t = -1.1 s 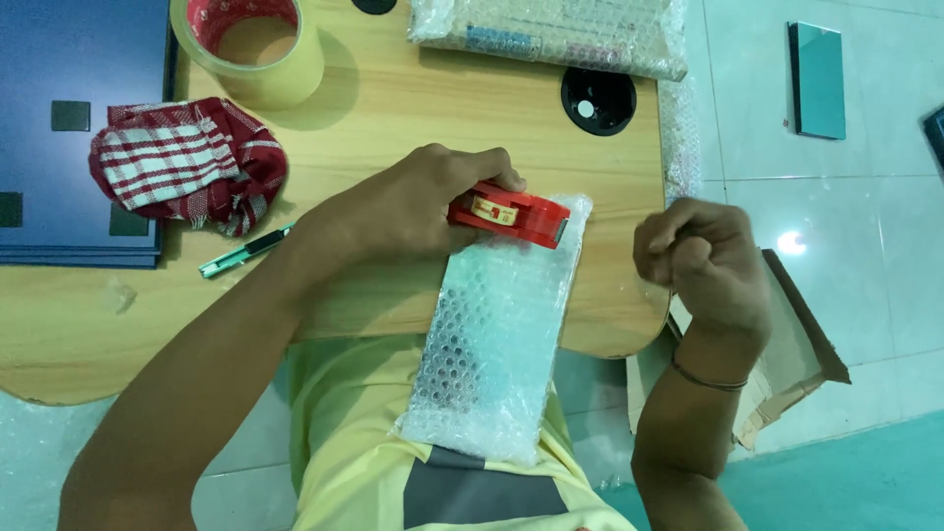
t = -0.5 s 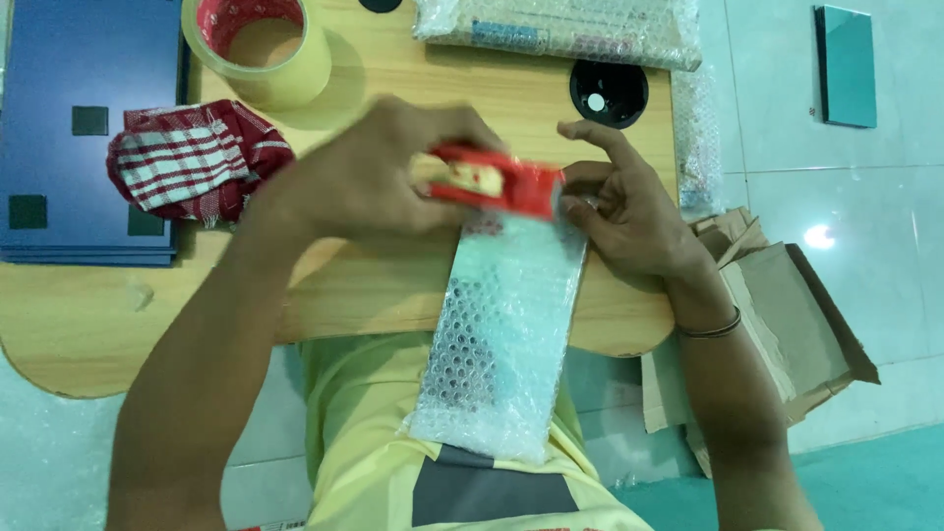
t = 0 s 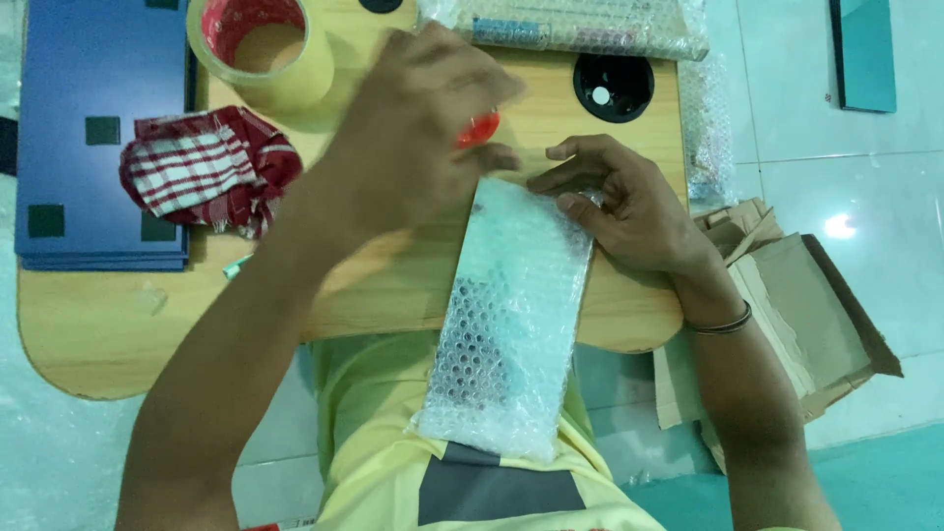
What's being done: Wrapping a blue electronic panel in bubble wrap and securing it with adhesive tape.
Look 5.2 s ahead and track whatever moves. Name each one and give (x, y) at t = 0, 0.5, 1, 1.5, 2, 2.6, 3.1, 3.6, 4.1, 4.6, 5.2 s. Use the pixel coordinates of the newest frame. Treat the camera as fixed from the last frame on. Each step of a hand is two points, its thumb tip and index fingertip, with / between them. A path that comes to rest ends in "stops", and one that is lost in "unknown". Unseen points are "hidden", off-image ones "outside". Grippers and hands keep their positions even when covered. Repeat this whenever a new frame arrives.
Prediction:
red tape dispenser: (469, 128) (448, 127) stops
bubble-wrapped panel: (506, 319) (512, 324) (527, 322) (521, 322) stops
left hand: (513, 160)/(520, 85) (543, 149)/(557, 146) (531, 132)/(542, 154) (515, 279)/(514, 191) (508, 276)/(503, 207) (494, 261)/(516, 217) (479, 248)/(511, 205) (466, 247)/(504, 208) (466, 250)/(501, 212) (482, 265)/(504, 225) (473, 242)/(483, 218)
right hand: (563, 208)/(557, 151) (569, 213)/(554, 154) (579, 224)/(644, 101) (542, 265)/(518, 188) (544, 269)/(531, 201) (538, 267)/(534, 163) (536, 268)/(551, 136) (534, 269)/(550, 141) (532, 270)/(549, 141) (531, 264)/(517, 176) (528, 269)/(520, 187)

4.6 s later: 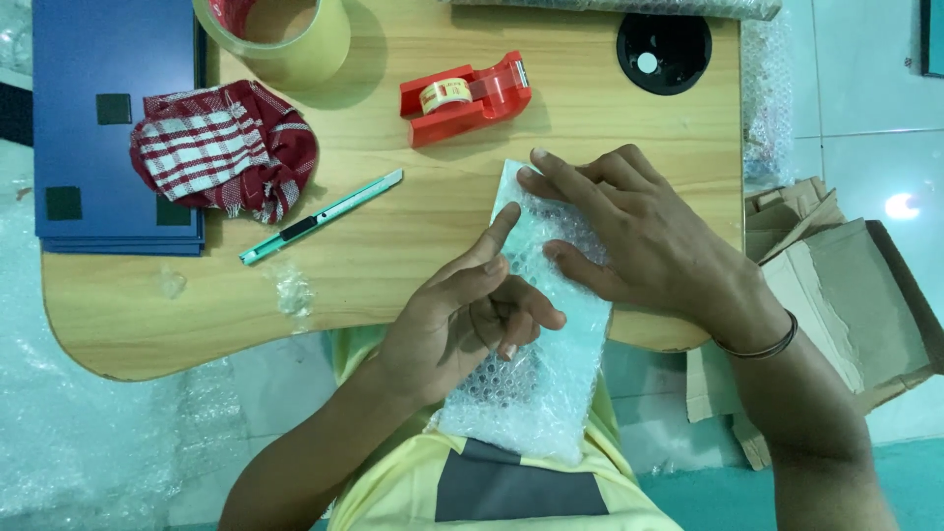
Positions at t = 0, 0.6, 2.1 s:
left hand: (494, 257)/(525, 209) (486, 231)/(497, 205) (470, 246)/(508, 197)

